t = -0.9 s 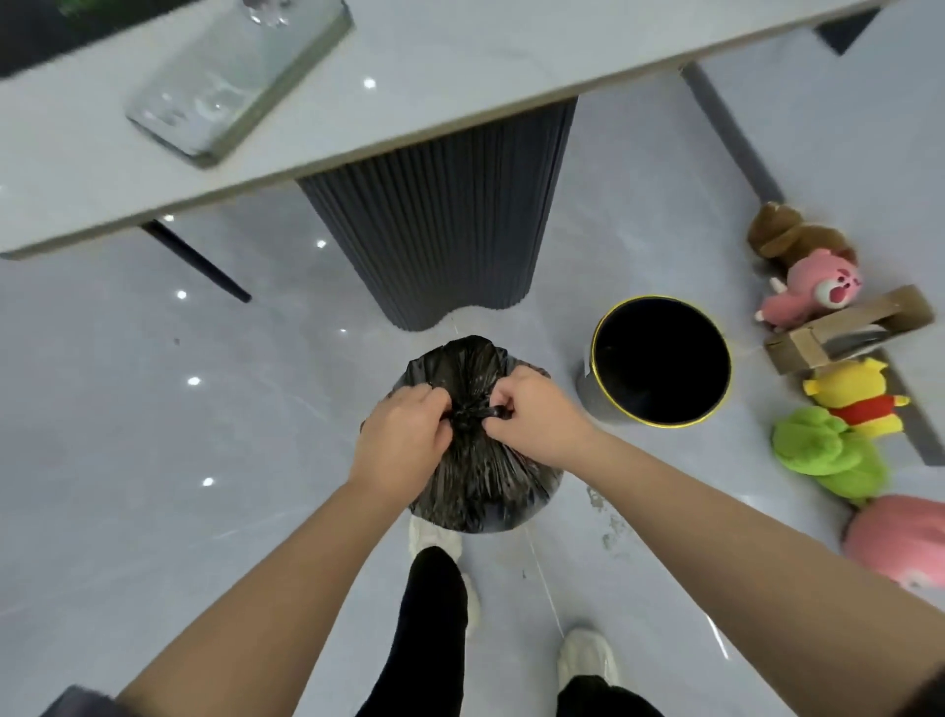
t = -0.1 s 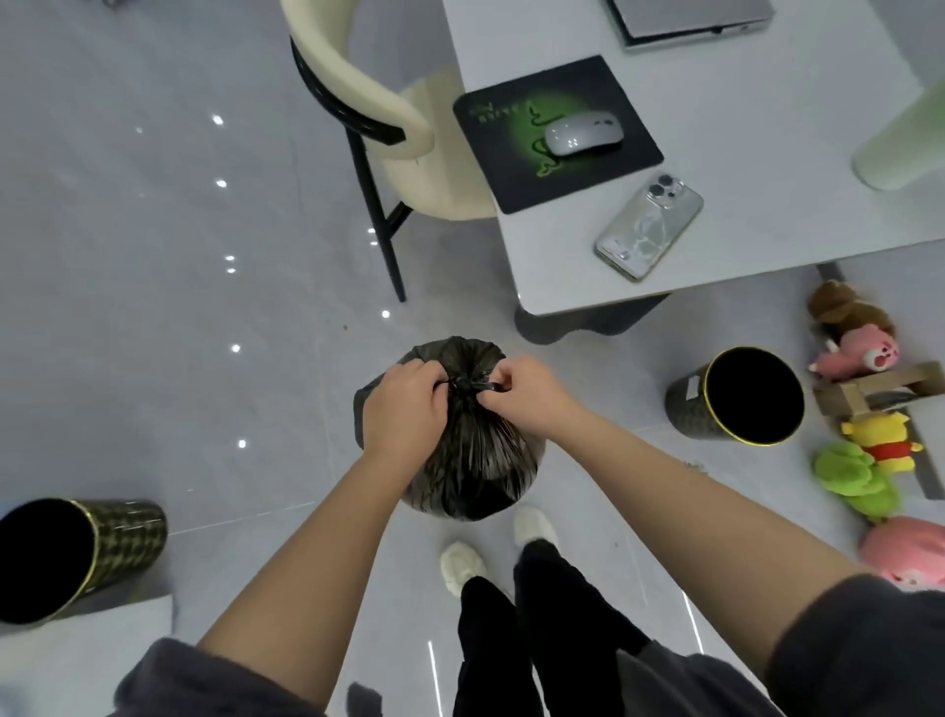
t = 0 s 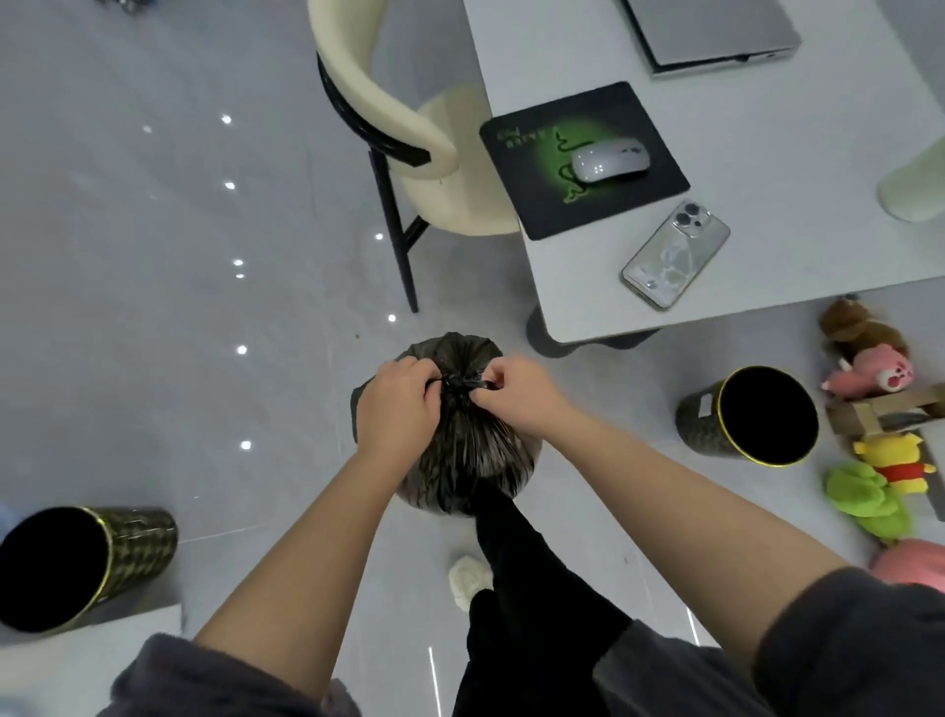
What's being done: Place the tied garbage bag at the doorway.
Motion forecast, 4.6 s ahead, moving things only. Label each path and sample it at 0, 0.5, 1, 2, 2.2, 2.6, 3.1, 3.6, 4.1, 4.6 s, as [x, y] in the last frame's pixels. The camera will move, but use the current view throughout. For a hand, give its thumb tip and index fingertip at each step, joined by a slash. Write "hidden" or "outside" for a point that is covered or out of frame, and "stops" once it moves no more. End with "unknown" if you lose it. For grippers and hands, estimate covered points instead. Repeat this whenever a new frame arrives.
tied black garbage bag: [458, 424] [309, 192] [191, 12] outside outside outside outside outside outside outside
left hand: [432, 378]/[437, 380] [282, 175]/[291, 177] outside outside outside outside outside outside outside outside
right hand: [476, 394]/[496, 398] [322, 181]/[338, 174] outside outside outside outside outside outside outside outside

